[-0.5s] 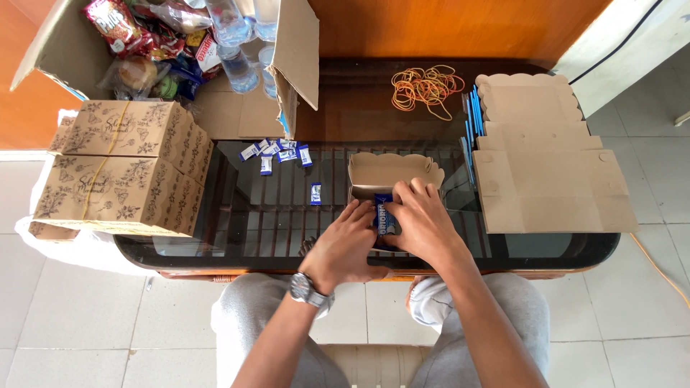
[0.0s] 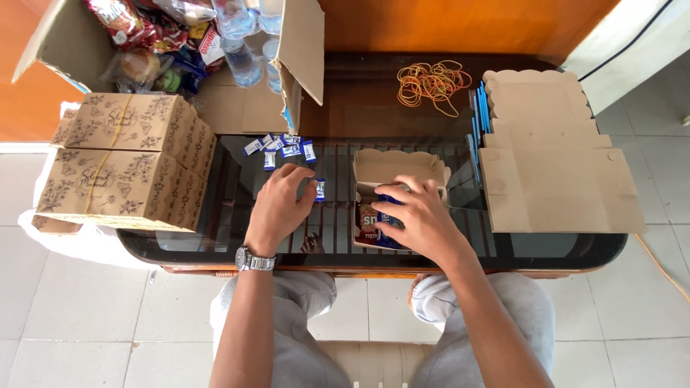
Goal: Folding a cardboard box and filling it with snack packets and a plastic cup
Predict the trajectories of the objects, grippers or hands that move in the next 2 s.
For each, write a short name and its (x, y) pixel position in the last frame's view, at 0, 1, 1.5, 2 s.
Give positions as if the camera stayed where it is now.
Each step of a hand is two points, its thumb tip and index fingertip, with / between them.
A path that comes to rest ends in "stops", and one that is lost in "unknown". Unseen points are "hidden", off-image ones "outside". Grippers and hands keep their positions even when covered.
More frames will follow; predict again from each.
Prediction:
white, red and yellow snack packet: (207, 45) (207, 45) (203, 55) (306, 139)
left hand: (314, 183)/(313, 176) (228, 65)/(213, 49) (224, 61)/(198, 45) (291, 133)/(287, 117)
right hand: (379, 220)/(375, 210) (379, 210)/(381, 206) (383, 206)/(385, 206) (393, 205)/(391, 201)

